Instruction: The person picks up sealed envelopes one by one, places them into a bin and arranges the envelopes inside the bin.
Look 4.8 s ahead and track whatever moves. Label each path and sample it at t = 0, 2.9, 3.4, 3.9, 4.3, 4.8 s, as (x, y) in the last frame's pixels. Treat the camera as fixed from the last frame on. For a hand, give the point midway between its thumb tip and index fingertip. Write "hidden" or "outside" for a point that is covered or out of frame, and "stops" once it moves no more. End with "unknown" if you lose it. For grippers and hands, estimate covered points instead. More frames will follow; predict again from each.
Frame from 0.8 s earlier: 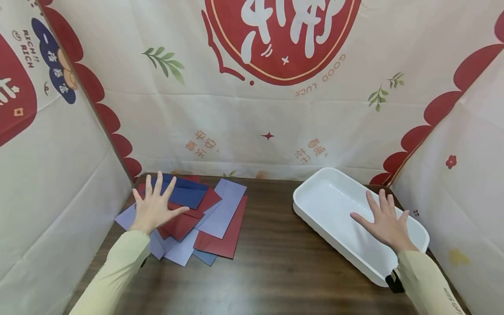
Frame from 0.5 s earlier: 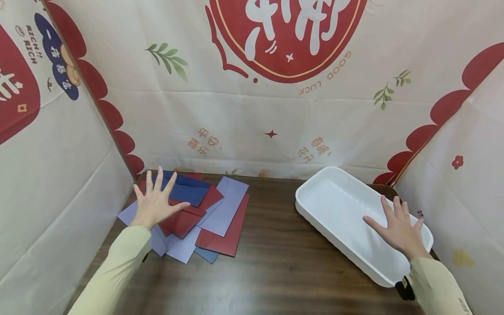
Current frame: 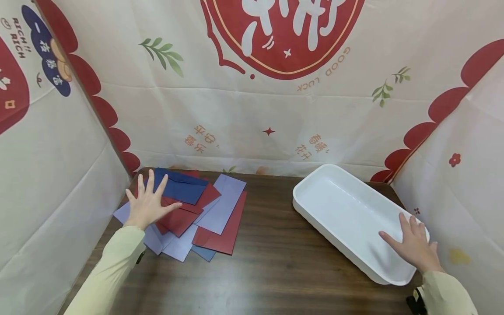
white plastic bin: (358, 223) hidden hidden (329, 229) (320, 230) (313, 227)
left hand: (181, 189) (194, 198) stops

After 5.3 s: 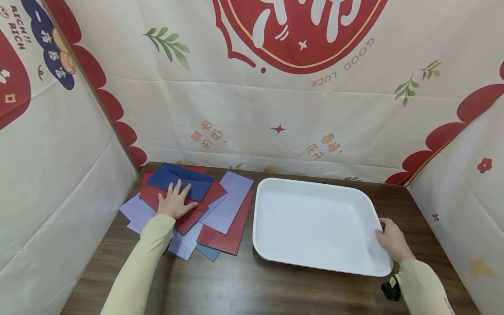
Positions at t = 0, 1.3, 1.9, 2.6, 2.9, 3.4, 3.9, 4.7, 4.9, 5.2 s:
white plastic bin: (320, 227) (320, 227) (318, 226) (311, 225) stops
dark blue envelope: (181, 183) (180, 187) (179, 199) (185, 212) (189, 216) (194, 222) stops
right hand: (388, 226) (387, 229) (385, 230) (377, 226) stops

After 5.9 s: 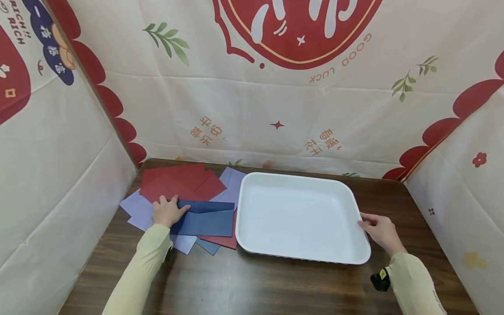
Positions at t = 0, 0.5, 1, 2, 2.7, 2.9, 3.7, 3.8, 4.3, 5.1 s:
dark blue envelope: (200, 218) (202, 221) (201, 221) (199, 216) (199, 203) (197, 201) (200, 189) (201, 188) (202, 182) (224, 182)
left hand: (190, 200) (192, 203) (189, 206) (189, 199) (186, 189) (184, 186) (186, 173) (188, 171) (189, 164) (209, 164)

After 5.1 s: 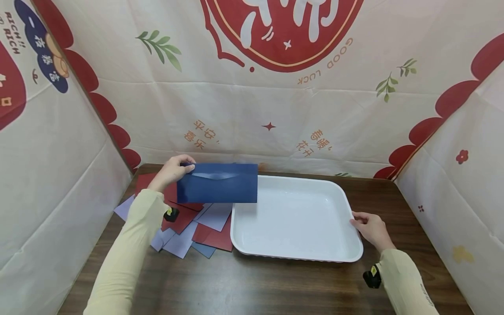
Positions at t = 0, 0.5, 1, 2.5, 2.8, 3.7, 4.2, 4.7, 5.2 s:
dark blue envelope: (217, 183) (234, 183) (244, 185) (275, 196) (276, 203) (275, 213) (275, 219) (276, 224) (278, 230)
left hand: (202, 166) (218, 166) (228, 168) (260, 180) (263, 185) unknown

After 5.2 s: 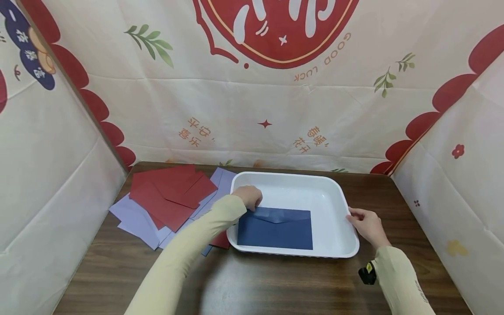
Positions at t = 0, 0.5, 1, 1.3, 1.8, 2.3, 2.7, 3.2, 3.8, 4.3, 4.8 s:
left hand: (261, 209) (260, 212) (260, 209) (259, 205) (260, 216) (279, 214) (273, 224) (276, 225) (259, 196) (204, 181) (186, 186)

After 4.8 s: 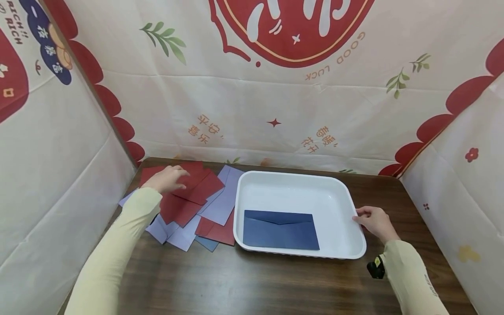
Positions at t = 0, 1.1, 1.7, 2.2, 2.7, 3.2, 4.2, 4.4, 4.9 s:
red envelope: (169, 203) (170, 202) (172, 203) (176, 207) (183, 211) (188, 212) stops
left hand: (195, 183) (192, 201) (194, 202) (199, 205) (204, 208) (210, 212) (211, 213) (210, 212) (204, 205)

